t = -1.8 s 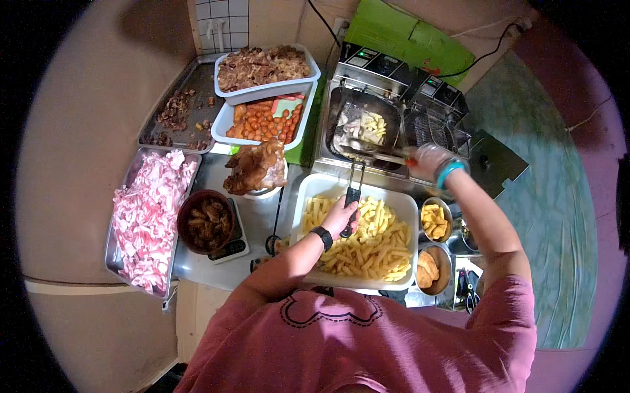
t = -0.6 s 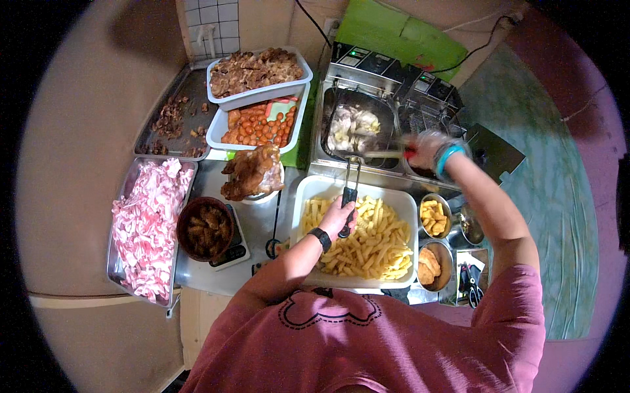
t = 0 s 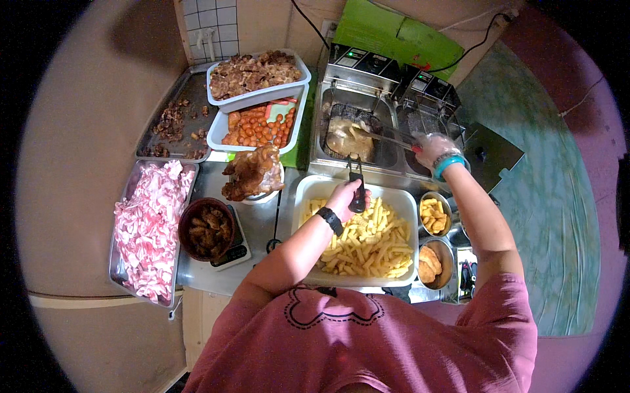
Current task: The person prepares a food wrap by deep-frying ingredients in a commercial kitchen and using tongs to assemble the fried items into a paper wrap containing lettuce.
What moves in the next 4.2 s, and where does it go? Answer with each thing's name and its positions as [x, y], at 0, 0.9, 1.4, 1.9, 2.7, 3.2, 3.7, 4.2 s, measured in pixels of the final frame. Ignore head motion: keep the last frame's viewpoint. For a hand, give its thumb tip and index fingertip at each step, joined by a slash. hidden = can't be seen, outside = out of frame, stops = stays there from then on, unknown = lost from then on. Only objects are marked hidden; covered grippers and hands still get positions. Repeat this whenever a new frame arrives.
red-handled metal tongs: [392, 140] [449, 140] [451, 148] stops
clear plastic glove: [433, 149] [483, 164] [396, 231] [366, 260] [367, 269] [363, 278] [331, 256] [329, 259]
left hand: [358, 179]/[362, 185] [319, 215]/[331, 216] [337, 233]/[334, 210] [314, 243]/[313, 242] [347, 278]/[349, 259] [342, 278]/[340, 272] [307, 238]/[307, 236] [304, 206]/[306, 187]
right hand: [421, 155]/[424, 147] [466, 157]/[469, 148] [393, 238]/[369, 212] [381, 260]/[351, 247] [360, 273]/[347, 261] [355, 283]/[339, 268] [368, 264]/[340, 252] [350, 299]/[361, 279]

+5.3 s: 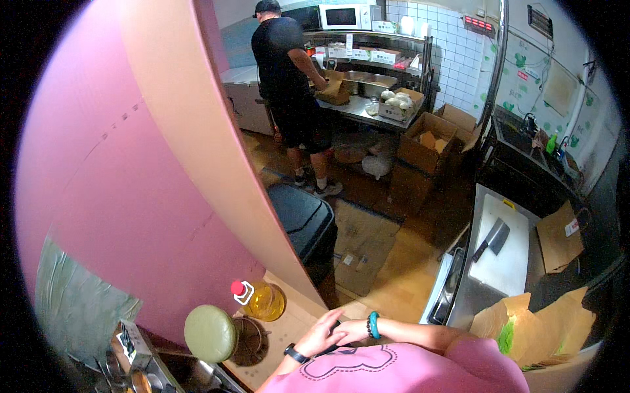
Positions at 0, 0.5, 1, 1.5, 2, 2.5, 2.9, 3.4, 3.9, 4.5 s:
left hand: [344, 333]/[342, 313] [366, 283]/[370, 272] [395, 222]/[394, 217] [378, 188]/[375, 187] [366, 161]/[365, 162] [367, 154]/[366, 158] [355, 154]/[354, 157] [357, 161]/[356, 165] [359, 182]/[356, 187] [376, 209]/[374, 218]
right hand: [338, 345]/[334, 342] [359, 292]/[352, 292] [388, 233]/[387, 235] [390, 179]/[395, 184] [382, 145]/[383, 146] [385, 129]/[379, 125] [386, 130]/[377, 125] [388, 131]/[378, 127] [388, 131]/[378, 126] [379, 131]/[373, 126]

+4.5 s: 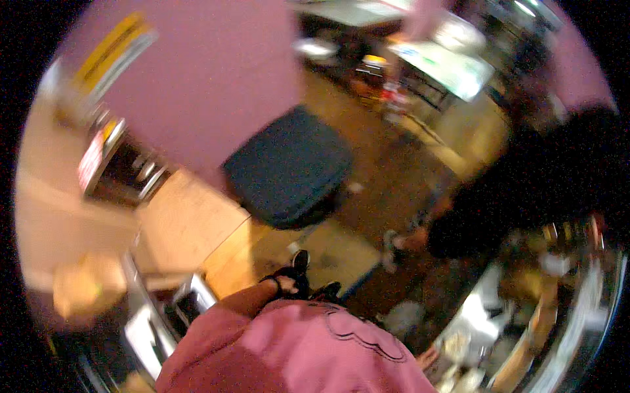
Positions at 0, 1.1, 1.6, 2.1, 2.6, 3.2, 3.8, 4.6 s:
left hand: [296, 290]/[292, 285] [170, 220]/[172, 218] [132, 186]/[133, 186] [112, 159]/[111, 158] [110, 158]/[110, 159] [108, 157]/[111, 162] [110, 160]/[112, 164] [108, 158]/[109, 159]
right hand: [424, 342]/[436, 335] [205, 221]/[207, 216] [153, 160]/[154, 155] [129, 107]/[130, 106] [111, 93]/[112, 91] [118, 103]/[121, 101] [119, 105]/[122, 104] [122, 80]/[124, 77]

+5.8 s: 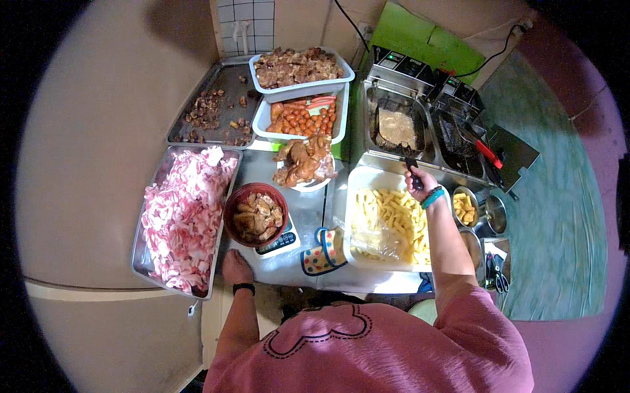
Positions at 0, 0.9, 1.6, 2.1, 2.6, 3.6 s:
left hand: [236, 253]/[235, 254] [235, 253]/[234, 252] [237, 251]/[236, 251] [241, 250]/[239, 247] [251, 265]/[251, 264] outside
right hand: [412, 167]/[406, 170] [425, 280]/[430, 278] [341, 276]/[347, 261] [337, 253]/[338, 252] [334, 257]/[337, 253] [330, 244]/[335, 231]

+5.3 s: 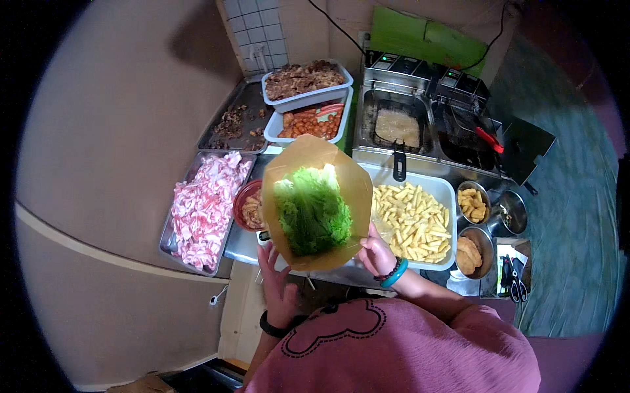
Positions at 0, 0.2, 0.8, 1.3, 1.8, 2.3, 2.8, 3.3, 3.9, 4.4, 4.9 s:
red-handled metal tongs: [478, 132] [478, 132] [476, 128] [463, 128] [419, 128] [421, 133] [425, 132] [419, 133] [423, 135] [412, 131] [417, 134]
brown paper box with lettuce: [315, 206] [301, 201] [290, 197] [292, 202] [296, 205] [299, 205] [303, 206] [305, 208] [306, 210] [301, 210] [300, 209]
left hand: [295, 277]/[271, 251] [298, 248]/[298, 238] [292, 239]/[296, 227] [288, 241]/[293, 233] [289, 243]/[293, 238] [293, 242]/[296, 235] [296, 244]/[300, 236] [300, 249]/[301, 239] [302, 252]/[304, 245] [298, 251]/[300, 244] [295, 250]/[302, 246]
right hand: [361, 244]/[354, 214] [362, 236]/[356, 195] [476, 140]/[488, 137] [476, 140]/[480, 134] [438, 140]/[443, 136] [435, 143]/[441, 137] [448, 140]/[446, 131] [433, 143]/[437, 138] [444, 145]/[448, 136] [428, 142]/[433, 135] [444, 143]/[443, 132]

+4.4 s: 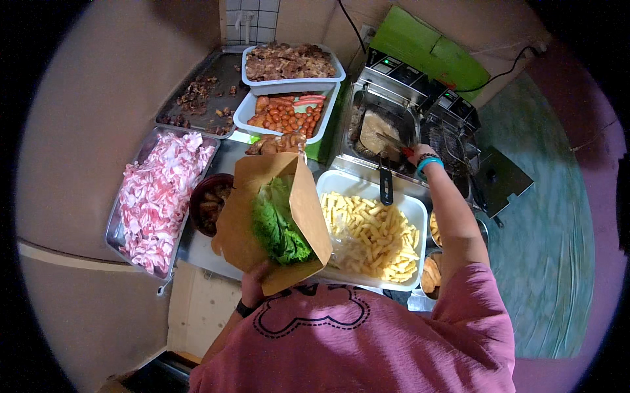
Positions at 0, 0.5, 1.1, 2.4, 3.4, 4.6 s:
red-handled metal tongs: [399, 145] [405, 151] [397, 143] [405, 146] [414, 152] [399, 147]
brown paper box with lettuce: [273, 220] [272, 219] [271, 222] [266, 226] [282, 227] [274, 241]
left hand: [266, 266]/[268, 256] [263, 264]/[270, 258] [271, 278]/[271, 270] [260, 276]/[263, 271] [276, 275]/[274, 270] [279, 295]/[277, 289]
right hand: [412, 160]/[417, 153] [430, 166]/[431, 154] [408, 159]/[416, 152] [417, 161]/[423, 153] [438, 165]/[436, 157] [417, 160]/[420, 151]

